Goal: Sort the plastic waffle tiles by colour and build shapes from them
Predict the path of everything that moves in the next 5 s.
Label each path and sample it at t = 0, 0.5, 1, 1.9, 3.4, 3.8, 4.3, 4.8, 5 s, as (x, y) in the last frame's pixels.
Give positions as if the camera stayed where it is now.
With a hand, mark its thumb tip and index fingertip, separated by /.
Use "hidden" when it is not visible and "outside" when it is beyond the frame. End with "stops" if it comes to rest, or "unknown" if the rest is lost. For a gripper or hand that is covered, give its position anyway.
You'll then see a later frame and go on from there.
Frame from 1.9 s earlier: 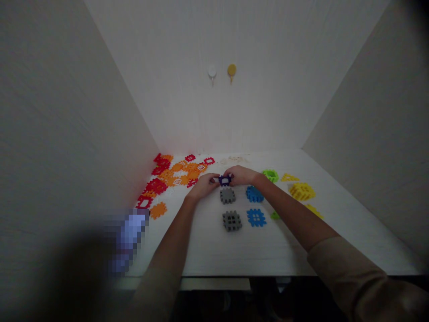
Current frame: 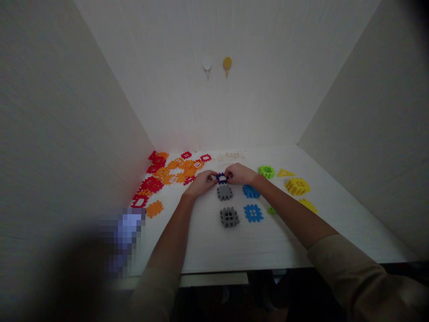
solid orange square tile: hidden hidden (188, 171) (191, 168) (204, 224) stops
solid orange square tile: (155, 208) (155, 208) (155, 208) (155, 208) (155, 208) (155, 208) (155, 211) (195, 220) (205, 220)
left hand: (217, 181)/(218, 176) (212, 183)/(215, 176) (206, 178)/(205, 177) (195, 175)/(188, 174) (204, 231)/(200, 221) (210, 234)/(212, 220) (161, 215)/(159, 208) (198, 228)/(198, 214) (211, 232)/(209, 217)
right hand: (230, 181)/(226, 179) (233, 178)/(232, 173) (258, 246)/(254, 242) (257, 243)/(254, 241) stops

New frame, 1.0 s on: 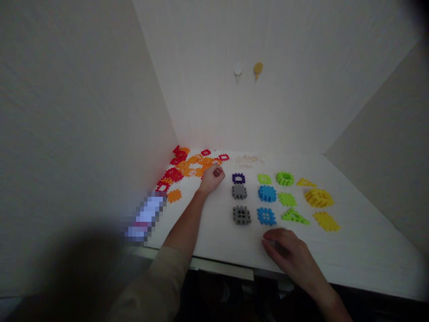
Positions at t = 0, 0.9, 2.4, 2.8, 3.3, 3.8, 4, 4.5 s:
solid orange square tile: (207, 165) (210, 164) (217, 215) (221, 215) (220, 216) (220, 216) (220, 216) hidden
solid orange square tile: (174, 196) (174, 196) (174, 196) (174, 196) (175, 197) (209, 209) (219, 212) (220, 213)
left hand: (223, 175)/(222, 173) (212, 171)/(206, 169) (217, 222)/(214, 212) (222, 225)/(224, 213) (180, 201)/(178, 194) (212, 217)/(212, 205) (223, 223)/(223, 210) (225, 223)/(226, 210)

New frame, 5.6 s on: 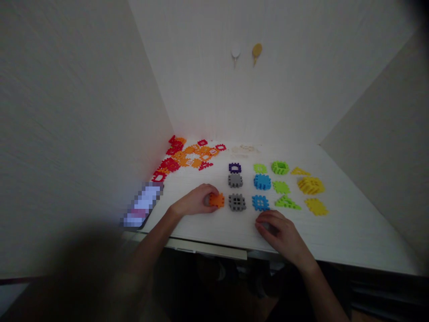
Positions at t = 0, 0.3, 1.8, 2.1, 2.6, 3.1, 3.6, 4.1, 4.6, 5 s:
solid orange square tile: (196, 163) (196, 163) (215, 196) (216, 198) stops
solid orange square tile: (182, 162) (182, 162) (182, 162) (182, 162) (182, 162) (182, 162) (182, 162) (184, 161) (184, 163) (198, 159)
left hand: (216, 210)/(219, 197) (204, 185)/(206, 172) (211, 205)/(219, 192) (213, 208)/(221, 196) (214, 209)/(222, 195) (215, 209)/(221, 196) (191, 170)/(194, 163) (182, 166)/(188, 161) (183, 169)/(186, 162) (200, 167)/(201, 155)

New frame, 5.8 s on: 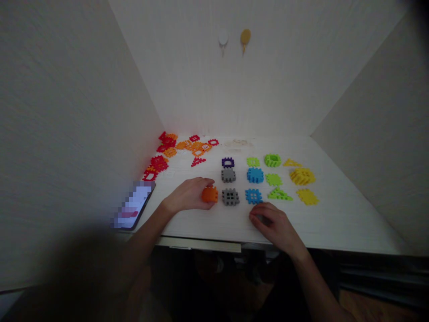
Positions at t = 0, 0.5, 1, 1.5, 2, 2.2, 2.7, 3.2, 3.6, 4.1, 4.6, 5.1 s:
orange four-hole square tile: (170, 152) (170, 152) (170, 152) (170, 152) (171, 152) (171, 152) (177, 150) (208, 176) stops
orange square frame tile: (198, 152) (198, 152) (198, 152) (198, 152) (198, 152) (198, 152) (198, 152) (198, 152) (198, 152) (197, 151) (203, 153) (209, 156)
left hand: (212, 203)/(214, 185) (211, 207)/(213, 183) (209, 206)/(211, 184) (195, 191)/(194, 173) (172, 159)/(172, 153) (170, 158)/(170, 154) (178, 159)/(178, 149) (204, 182)/(209, 169) (204, 177)/(207, 164) (197, 156)/(197, 157) unknown

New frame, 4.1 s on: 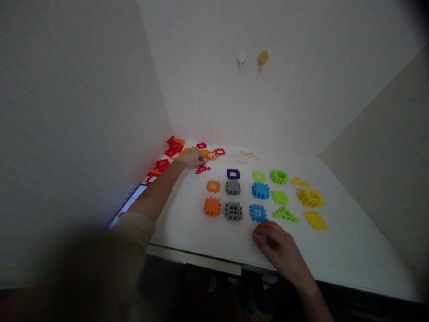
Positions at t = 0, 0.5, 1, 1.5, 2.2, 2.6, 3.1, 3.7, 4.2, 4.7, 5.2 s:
orange square frame tile: (204, 159) (209, 162) (216, 165) (206, 166) (216, 172) stops
bunch of orange frame tiles: (212, 156) (212, 156) (212, 156) (212, 156) (212, 156) (212, 156) (212, 156) (212, 156) (213, 155) (206, 153) (199, 152)

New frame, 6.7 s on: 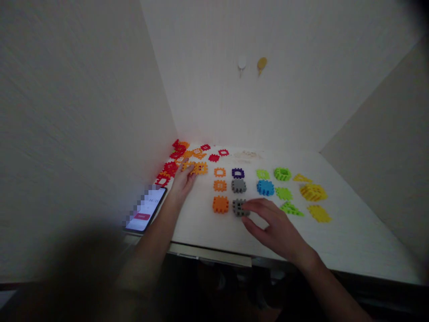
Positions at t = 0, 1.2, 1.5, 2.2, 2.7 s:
bunch of orange frame tiles: (197, 167) (203, 170) stops
left hand: (193, 167)/(188, 159) (200, 167)/(197, 165) (201, 167)/(198, 165) (205, 171)/(202, 171) (204, 169)/(201, 171)
right hand: (247, 220)/(242, 209) (209, 176)/(207, 164) (212, 178)/(210, 166) (212, 176)/(210, 164) (214, 169)/(214, 167)

